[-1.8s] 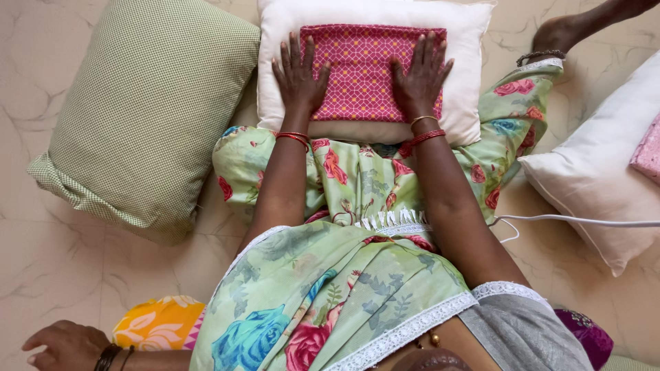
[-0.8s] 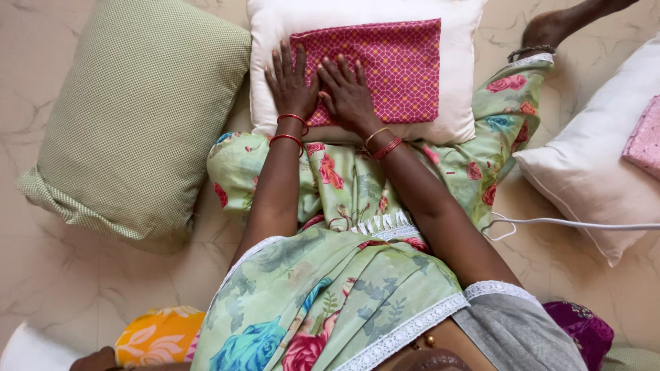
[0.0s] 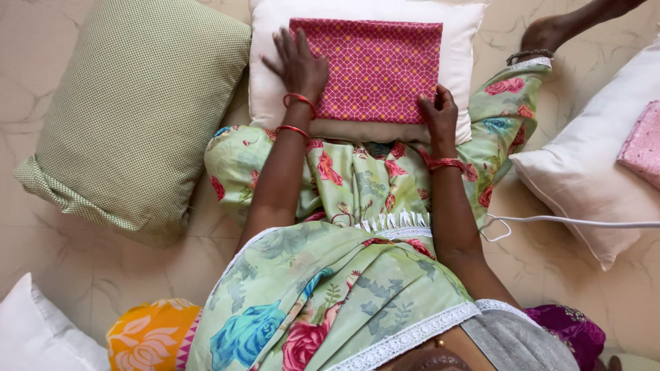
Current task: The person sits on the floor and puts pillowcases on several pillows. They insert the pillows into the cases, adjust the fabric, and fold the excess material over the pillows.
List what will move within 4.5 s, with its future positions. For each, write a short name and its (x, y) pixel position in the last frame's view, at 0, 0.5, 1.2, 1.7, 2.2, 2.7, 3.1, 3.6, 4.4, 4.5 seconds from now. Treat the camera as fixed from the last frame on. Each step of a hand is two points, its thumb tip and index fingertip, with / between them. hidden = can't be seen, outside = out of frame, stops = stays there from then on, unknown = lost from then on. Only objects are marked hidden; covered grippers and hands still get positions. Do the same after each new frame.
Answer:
magenta patterned pillowcase: (368, 70) (361, 73) (330, 69) (318, 79) (320, 74) (334, 74) (473, 111) (643, 138) outside outside
white pillow: (363, 68) (363, 68) (363, 68) (363, 68) (359, 68) (379, 79) (524, 110) (628, 178) (608, 183) (608, 183)
green checked pillowcase: (137, 113) (137, 113) (137, 113) (137, 113) (137, 113) (137, 113) (137, 113) (137, 113) (150, 124) (153, 115)
left hand: (325, 55)/(302, 25) (358, 53)/(350, 32) (293, 98)/(288, 87) (295, 97)/(294, 92) (259, 93)/(247, 91) (282, 98)/(276, 84) (391, 129)/(387, 104) (385, 116)/(387, 99) (153, 141)/(108, 173) (157, 128)/(119, 154)
right hand: (423, 95)/(432, 82) (412, 104)/(423, 89) (349, 88)/(349, 64) (314, 79)/(322, 48) (434, 90)/(462, 83) (452, 108)/(465, 101) (598, 163)/(623, 169) (611, 268)/(620, 285) (454, 146)/(467, 135) (453, 145)/(466, 135)

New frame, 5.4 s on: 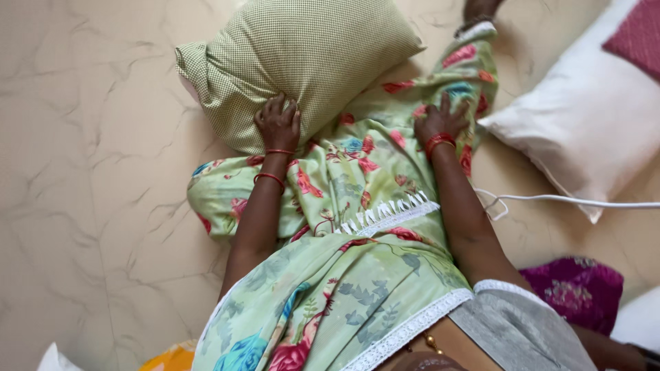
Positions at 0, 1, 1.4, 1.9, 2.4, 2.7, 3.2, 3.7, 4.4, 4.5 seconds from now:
green checked pillowcase: (304, 62) (336, 66) (333, 63) (346, 65) (337, 67) (332, 65) (328, 69) (329, 70) (345, 51) (344, 50)
white pillow: (190, 87) hidden hidden (248, 105) (255, 117) (260, 125) (267, 126) (270, 128) (318, 120) (318, 121)
left hand: (297, 114)/(293, 104) (269, 114)/(260, 114) (259, 114)/(249, 110) (265, 120)/(277, 115) (285, 131)/(282, 127) (290, 134)/(291, 132) (298, 132)/(288, 125) (298, 132)/(298, 128) (309, 143)/(301, 131) (314, 146)/(305, 134)
right hand: (417, 122)/(426, 109) (414, 121)/(428, 106) (415, 121)/(428, 107) (417, 122)/(428, 107) (334, 147)/(339, 128) (304, 154)/(316, 109) (313, 154)/(317, 119) (305, 158)/(311, 145) (383, 97)/(385, 94) (382, 99)/(384, 94)

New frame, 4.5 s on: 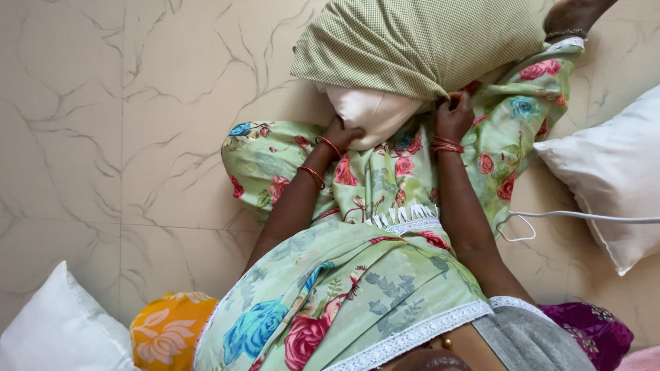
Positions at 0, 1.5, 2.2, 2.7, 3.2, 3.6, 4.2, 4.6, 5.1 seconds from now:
green checked pillowcase: (425, 39) (443, 51) (436, 52) (436, 56) (459, 50) (470, 40) (455, 45) (449, 42) (448, 41)
white pillow: (373, 107) (375, 125) (373, 133) (360, 141) (372, 116) (377, 103) (363, 96) (333, 69) (328, 58)
left hand: (363, 132)/(356, 117) (344, 95)/(326, 81) (331, 98)/(323, 83) (341, 107)/(342, 100) (335, 112)/(336, 107) (312, 91)/(304, 93) (334, 94)/(333, 89) (354, 109)/(339, 96) (351, 110)/(329, 93)
right hand: (447, 100)/(451, 95) (398, 83)/(390, 80) (388, 101)/(383, 86) (343, 111)/(350, 73) (386, 54)/(378, 45) (446, 58)/(446, 41) (422, 103)/(456, 84) (376, 116)/(411, 82) (373, 121)/(390, 106)

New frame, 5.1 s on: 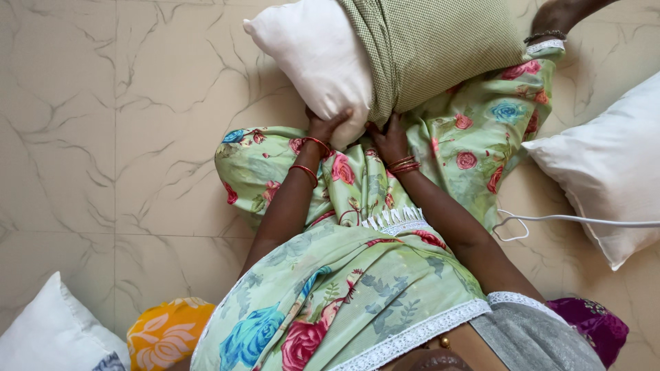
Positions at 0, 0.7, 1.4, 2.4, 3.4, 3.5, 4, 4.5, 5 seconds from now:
green checked pillowcase: (438, 41) (417, 45) (418, 53) (386, 51) (417, 97) (416, 96) (424, 92) (424, 89) (450, 86)
white pillow: (320, 62) (311, 70) (307, 67) (276, 42) (289, 78) (289, 68) (292, 62) (290, 60) (313, 69)
left hand: (345, 112)/(322, 97) (265, 99)/(257, 86) (255, 93)/(217, 79) (275, 79)/(237, 95) (207, 95)/(195, 98) (217, 91)/(189, 95) (321, 91)/(301, 65) (318, 83)/(300, 59) (315, 77)/(293, 55)
right hand: (367, 123)/(384, 107) (414, 106)/(422, 99) (476, 97)/(480, 92) (444, 101)/(464, 87) (553, 115)/(555, 109) (552, 113)/(559, 109) (339, 133)/(338, 105) (328, 128)/(332, 120) (379, 138)/(394, 139)

